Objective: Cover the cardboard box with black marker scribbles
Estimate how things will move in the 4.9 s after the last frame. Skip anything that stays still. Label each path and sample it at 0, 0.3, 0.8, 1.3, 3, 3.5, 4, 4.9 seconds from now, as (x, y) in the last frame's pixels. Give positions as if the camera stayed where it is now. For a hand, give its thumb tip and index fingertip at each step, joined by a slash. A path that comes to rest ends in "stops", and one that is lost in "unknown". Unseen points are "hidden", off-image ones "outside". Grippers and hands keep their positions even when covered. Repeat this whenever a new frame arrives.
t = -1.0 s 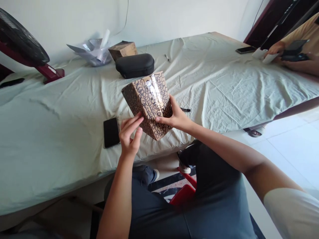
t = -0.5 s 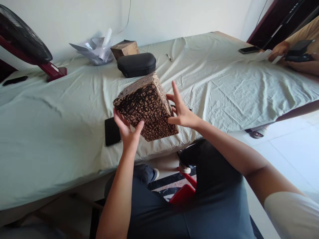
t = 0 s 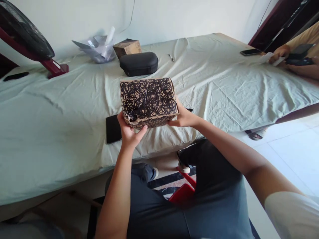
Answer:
scribbled cardboard box: (149, 102) (148, 103) (148, 102) (148, 102) (151, 113) (159, 106) (158, 110) (145, 105)
right hand: (164, 127)/(158, 92) (163, 129)/(159, 89) (163, 129)/(161, 88) (164, 127)/(161, 89) (171, 107)/(159, 100) unknown

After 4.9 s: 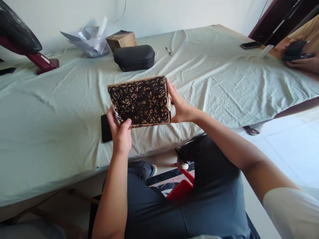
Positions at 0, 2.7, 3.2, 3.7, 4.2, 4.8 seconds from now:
scribbled cardboard box: (141, 102) hidden (126, 111) (139, 106) (142, 105) (142, 105)
black marker: hidden (171, 104) (180, 105) (173, 103) (188, 103) (180, 107)
right hand: (162, 124)/(163, 78) (166, 106)/(167, 99) (172, 97)/(166, 97) (167, 95)/(168, 90) (173, 98)/(169, 96) (155, 99)/(159, 97)

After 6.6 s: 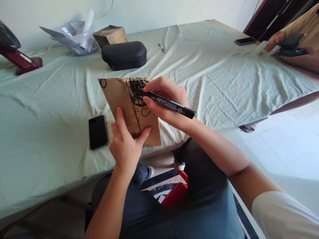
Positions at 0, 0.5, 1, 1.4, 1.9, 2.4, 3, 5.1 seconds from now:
scribbled cardboard box: (132, 110) (133, 111) (132, 111) (130, 108) (131, 107) (131, 107) (131, 109) (140, 111)
black marker: (169, 104) (180, 102) (186, 97) (180, 92) (173, 105) (169, 105) (168, 94) hidden
black marker cap: (160, 105) (160, 105) (160, 105) (160, 105) (160, 105) (160, 105) (163, 87) hidden
right hand: (138, 104)/(143, 96) (151, 98)/(158, 96) (158, 87)/(163, 87) (173, 83)/(166, 82) (176, 108)/(172, 107) (169, 107)/(165, 104) (164, 90)/(161, 93) (160, 101)/(150, 94)

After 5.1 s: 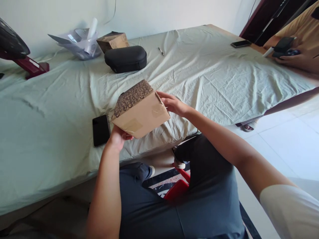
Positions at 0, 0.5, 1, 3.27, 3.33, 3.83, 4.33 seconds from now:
scribbled cardboard box: (141, 110) (141, 103) (134, 100) (138, 105) (139, 105) (139, 109) (138, 106)
right hand: (159, 100)/(150, 94) (163, 105)/(149, 93) (164, 101)/(152, 96) (153, 100)/(145, 107) (154, 99)/(144, 107) (155, 103)/(150, 98) (156, 125)/(146, 94)

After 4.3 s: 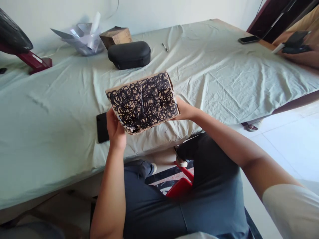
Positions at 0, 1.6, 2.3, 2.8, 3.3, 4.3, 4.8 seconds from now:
scribbled cardboard box: (143, 103) (135, 96) (130, 95) (135, 101) (132, 108) (132, 109) (135, 109)
black marker: (188, 105) (188, 105) (188, 105) (188, 105) (188, 105) (173, 101) (177, 105)
left hand: (121, 118)/(118, 106) (114, 115)/(124, 107) (97, 115)/(110, 100) (128, 122)/(108, 96) (121, 118)/(108, 97) (125, 119)/(124, 107) (128, 120)/(126, 107)
right hand: (161, 122)/(151, 90) (160, 123)/(157, 74) (163, 110)/(150, 94) (166, 107)/(154, 108) (161, 116)/(152, 111) (168, 101)/(167, 100) (174, 109)/(169, 95)

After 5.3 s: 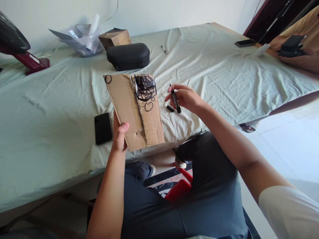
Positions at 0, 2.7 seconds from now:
black marker: (175, 100) (195, 92)
left hand: (127, 123)/(125, 104) (139, 132)/(123, 107)
right hand: (172, 95)/(169, 93) (165, 88)/(169, 93)

